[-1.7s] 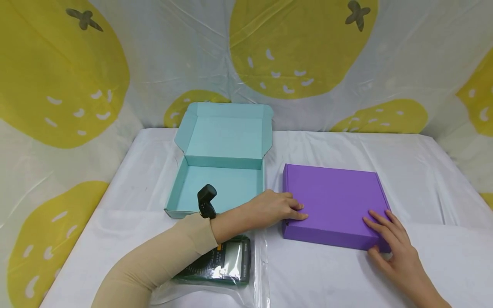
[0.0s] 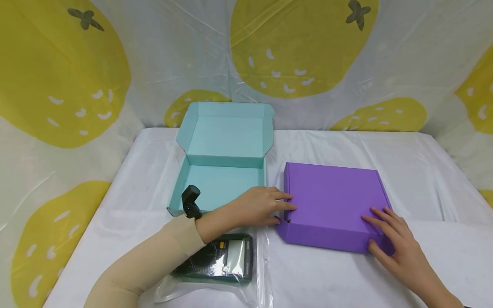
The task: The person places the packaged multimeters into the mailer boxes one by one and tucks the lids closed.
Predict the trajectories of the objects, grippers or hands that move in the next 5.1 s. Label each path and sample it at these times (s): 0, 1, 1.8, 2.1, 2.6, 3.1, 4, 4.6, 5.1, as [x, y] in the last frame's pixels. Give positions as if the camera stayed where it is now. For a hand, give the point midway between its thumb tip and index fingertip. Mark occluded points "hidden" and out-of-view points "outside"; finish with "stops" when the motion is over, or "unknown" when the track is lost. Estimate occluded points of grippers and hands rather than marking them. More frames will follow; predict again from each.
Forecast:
left hand: [293, 216] [266, 220] [247, 229] [247, 228] [246, 233] [246, 238] [246, 256] [241, 261] [241, 264]
right hand: [373, 231] [328, 218] [295, 213] [290, 212] [274, 208] [267, 200] [271, 200] [271, 196] [271, 196]

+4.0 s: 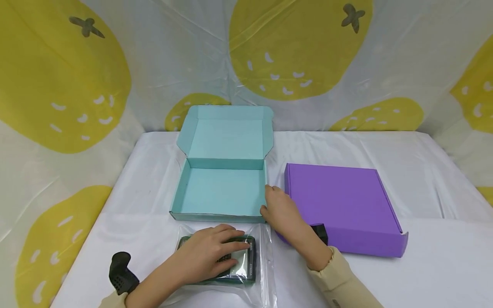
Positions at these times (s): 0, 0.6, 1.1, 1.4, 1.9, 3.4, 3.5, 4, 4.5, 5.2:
left hand: [248, 257] [244, 262] [244, 265] [240, 266] [238, 267] stops

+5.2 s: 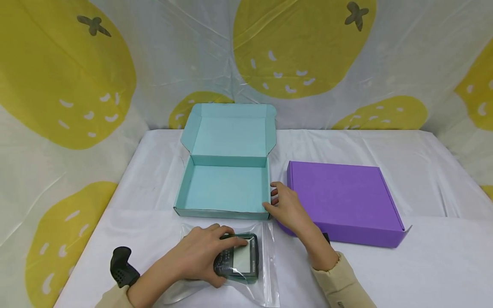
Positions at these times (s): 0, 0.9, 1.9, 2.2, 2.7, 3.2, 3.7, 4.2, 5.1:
multimeter in clear plastic bag: [219, 257] [219, 257] [209, 253] [205, 249] [199, 226] [198, 221] [203, 199] [211, 183] [218, 175]
left hand: [240, 265] [241, 267] [232, 263] [229, 261] [220, 238] [219, 232] [222, 208] [228, 190] [235, 182]

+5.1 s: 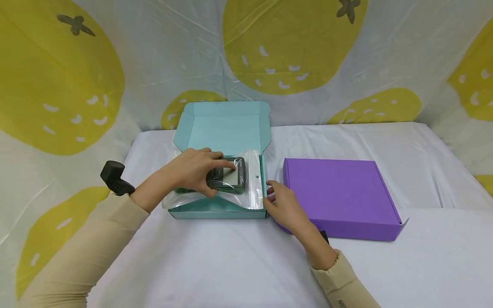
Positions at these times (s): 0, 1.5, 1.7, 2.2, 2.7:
multimeter in clear plastic bag: [213, 176] [218, 179] [219, 179] [219, 182] [218, 184]

